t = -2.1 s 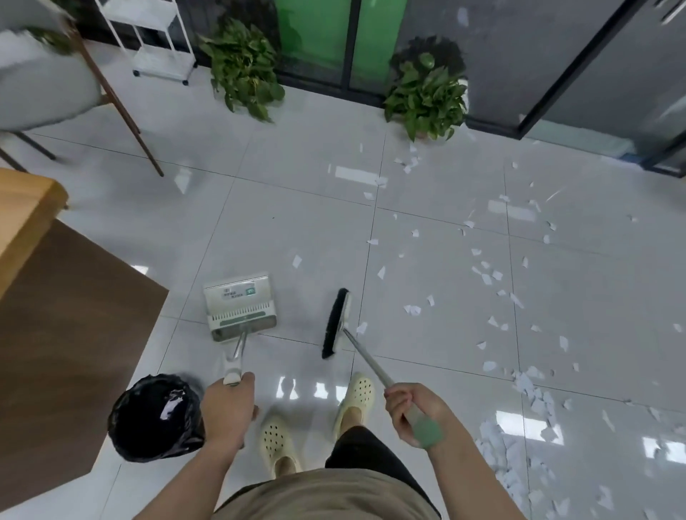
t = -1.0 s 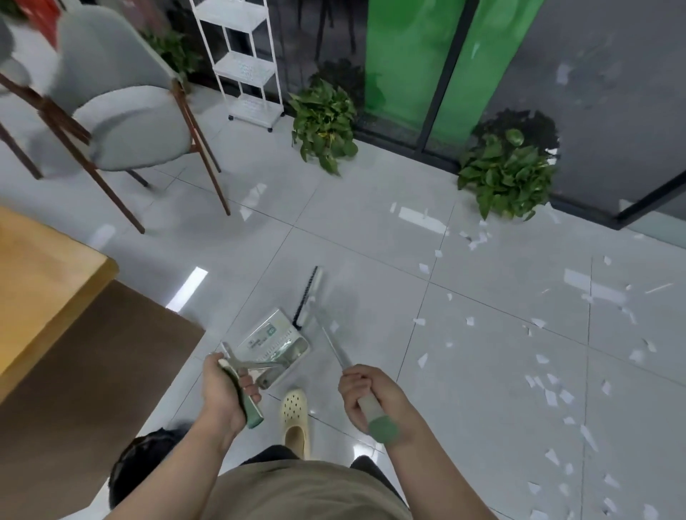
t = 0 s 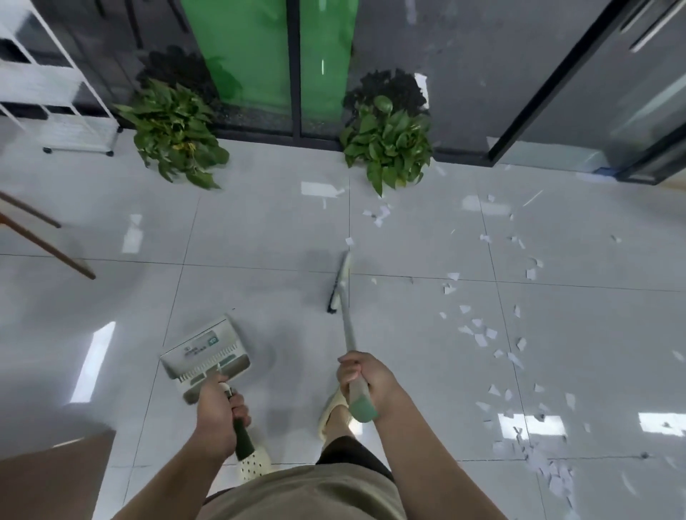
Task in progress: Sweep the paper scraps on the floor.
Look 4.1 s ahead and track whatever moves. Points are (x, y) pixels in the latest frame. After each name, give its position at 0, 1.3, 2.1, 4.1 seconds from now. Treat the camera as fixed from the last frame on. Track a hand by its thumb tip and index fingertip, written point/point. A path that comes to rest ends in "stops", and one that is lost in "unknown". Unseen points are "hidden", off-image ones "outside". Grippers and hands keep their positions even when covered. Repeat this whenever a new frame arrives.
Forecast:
broom with green-tipped handle: (347, 319) (326, 125) (377, 120) (482, 195)
white and green long-handled dustpan: (207, 361) (233, 141) (271, 100) (374, 98)
white paper scraps: (488, 338) (409, 125) (469, 123) (553, 196)
left hand: (231, 381)/(234, 385) (240, 177)/(241, 181) (282, 123)/(285, 124) (372, 108)/(374, 111)
right hand: (339, 364)/(354, 362) (311, 138)/(327, 135) (388, 129)/(397, 135) (435, 196)/(443, 193)

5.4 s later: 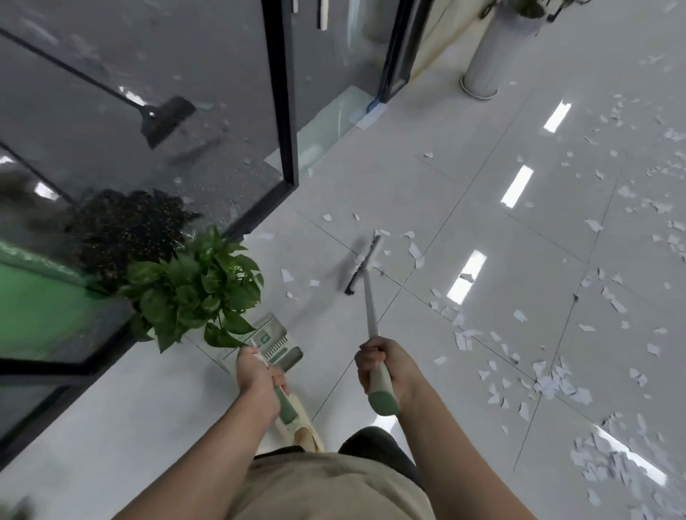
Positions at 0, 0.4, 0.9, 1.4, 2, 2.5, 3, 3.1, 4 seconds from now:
broom with green-tipped handle: (370, 306) (293, 288) (434, 257) (469, 225) (395, 188) (338, 160) (385, 119) (376, 120) (318, 169)
white and green long-handled dustpan: (266, 350) (245, 334) (328, 276) (368, 235) (280, 213) (293, 198) (317, 177) (315, 178) (277, 208)
white paper scraps: (514, 359) (514, 359) (542, 268) (574, 256) (437, 184) (432, 165) (456, 110) (421, 223) (421, 223)
left hand: (258, 347)/(266, 361) (234, 347)/(247, 354) (315, 291)/(323, 301) (342, 255)/(349, 264) (266, 227)/(274, 230) (275, 207)/(282, 210) (310, 194)/(323, 190) (306, 199)/(320, 196) (268, 222)/(276, 224)
right hand: (361, 353)/(378, 352) (303, 322)/(316, 316) (433, 287)/(439, 283) (434, 252)/(438, 247) unknown

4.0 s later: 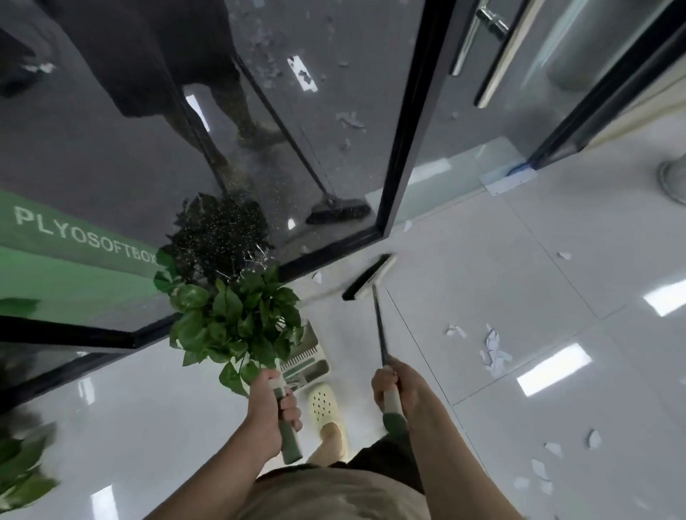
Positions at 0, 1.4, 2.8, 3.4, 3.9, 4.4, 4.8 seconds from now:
broom with green-tipped handle: (378, 316) (342, 309) (433, 325) (526, 368) (492, 356) (366, 395) (540, 423)
white and green long-handled dustpan: (300, 362) (294, 333) (317, 337) (403, 326) (368, 380) (315, 458) (370, 427)
white paper scraps: (498, 365) (498, 365) (542, 421) (574, 422) (633, 424) (618, 489) (651, 485)
left hand: (282, 376)/(285, 393) (278, 371)/(279, 392) (327, 348)/(328, 370) (378, 347)/(383, 366) (349, 428)/(362, 447) (284, 471)/(294, 504) (358, 425)/(364, 459)
right hand: (381, 359)/(387, 372) (336, 346)/(330, 357) (403, 364)/(394, 375) (537, 409)/(544, 413) (422, 403)/(422, 393) (370, 433)/(388, 434) (527, 472)/(536, 475)

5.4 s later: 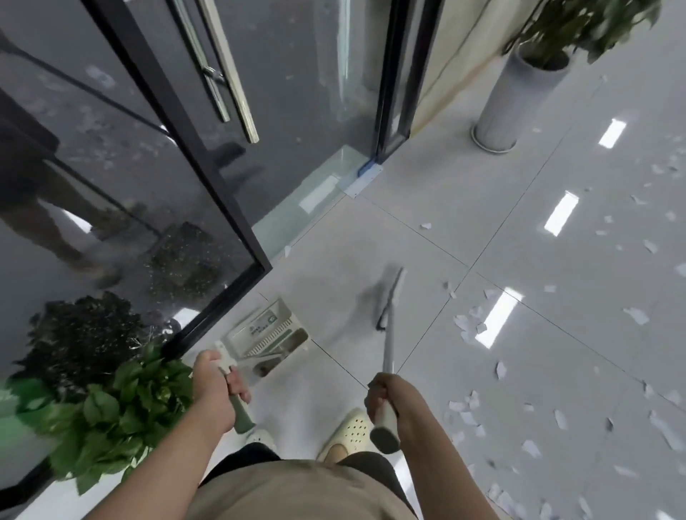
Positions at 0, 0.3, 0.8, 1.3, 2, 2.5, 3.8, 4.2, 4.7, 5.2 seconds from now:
broom with green-tipped handle: (389, 338) (305, 351) (340, 356) (280, 292) (273, 213) (342, 172) (425, 120) (454, 157) (580, 259) (507, 386)
white and green long-handled dustpan: (265, 340) (248, 328) (206, 319) (187, 301) (214, 252) (284, 212) (388, 119) (382, 120) (470, 157) (562, 245)
white paper scraps: (493, 375) (479, 435) (479, 435) (479, 435) (479, 435) (479, 435) (479, 435) (545, 288) (603, 388) (678, 416)
left hand: (221, 355)/(225, 368) (226, 332)/(229, 345) (196, 323)/(204, 336) (180, 304)/(186, 318) (196, 264)/(196, 273) (262, 221)/(264, 229) (371, 122)/(368, 124) (368, 123)/(364, 124) (453, 158)/(447, 158) (518, 211)/(509, 213)
right hand: (369, 390)/(378, 387) (315, 425)/(331, 416) (312, 427)/(314, 431) (275, 336)/(278, 332) (283, 231)/(296, 230) (331, 190)/(341, 190) (412, 148)/(423, 145) (431, 176)/(436, 172) (525, 241)/(528, 240) (492, 340)/(496, 344)

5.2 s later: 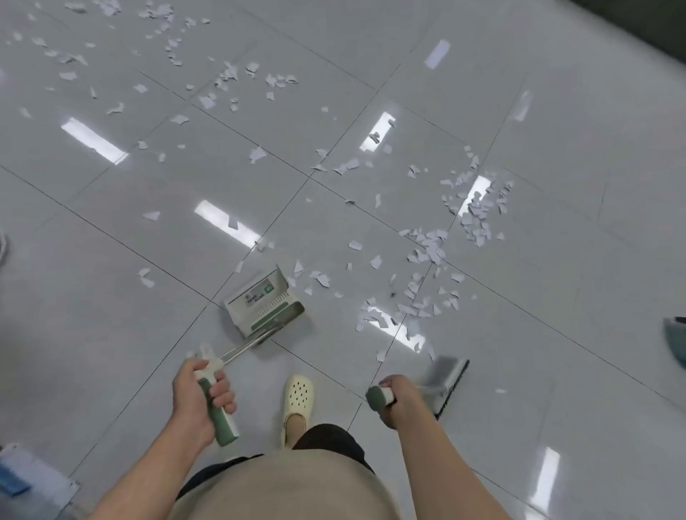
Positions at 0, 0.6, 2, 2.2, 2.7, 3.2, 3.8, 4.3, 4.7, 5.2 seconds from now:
broom with green-tipped handle: (429, 390) (289, 250) (432, 384) (430, 337) (508, 265) (609, 380) (521, 302) (501, 194) (585, 207) (597, 216)
white and green long-handled dustpan: (262, 309) (218, 307) (328, 307) (354, 296) (411, 272) (483, 277) (464, 236) (447, 183) (512, 191) (537, 174)
white paper scraps: (427, 252) (398, 227) (438, 240) (456, 241) (443, 209) (455, 232) (455, 232) (433, 160) (478, 142) (515, 117)
left hand: (211, 365)/(215, 378) (199, 354)/(201, 369) (309, 322)/(303, 336) (334, 314)/(332, 328) (404, 298)/(402, 310) (452, 285)/(449, 294) (436, 244)/(436, 252) (440, 208)/(442, 216) (502, 212)/(506, 221) (518, 190)/(524, 198)
right hand: (378, 392)/(384, 391) (297, 304)/(319, 298) (416, 403)/(428, 402) (395, 363)/(399, 361) (499, 310)/(515, 311) (570, 408)/(577, 405) (483, 319)/(486, 313) (504, 229)/(518, 226) (578, 242)/(590, 238) (583, 238)/(587, 233)

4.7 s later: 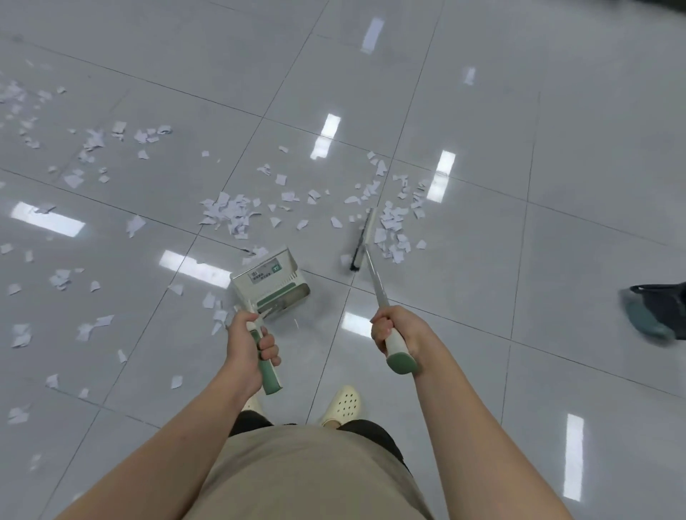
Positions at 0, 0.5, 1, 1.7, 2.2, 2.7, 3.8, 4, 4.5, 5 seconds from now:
broom with green-tipped handle: (375, 279) (416, 270) (275, 198) (405, 155) (478, 196) (349, 158) (455, 113) (432, 107) (379, 44) (428, 32)
white and green long-handled dustpan: (269, 287) (313, 248) (225, 207) (283, 181) (382, 175) (295, 162) (357, 90) (364, 87) (331, 83) (357, 71)
white paper scraps: (257, 212) (259, 189) (218, 176) (243, 201) (243, 201) (268, 129) (300, 77) (311, 74) (320, 56) (330, 43)
left hand: (259, 318)/(261, 332) (290, 275)/(293, 289) (233, 235)/(236, 245) (297, 206)/(301, 216) (369, 203)/(376, 210) (311, 189)/(320, 195) (364, 117)/(371, 120) (368, 115)/(378, 116) (348, 105)/(358, 106) (366, 92)/(375, 96)
right hand: (373, 327)/(385, 319) (403, 302)/(407, 295) (298, 239)/(310, 226) (418, 202)/(429, 192) (480, 223)/(485, 214) (372, 189)/(381, 176) (457, 138)/(456, 134) (427, 136)/(425, 131) (406, 63)/(411, 61) (442, 66)/(450, 56)

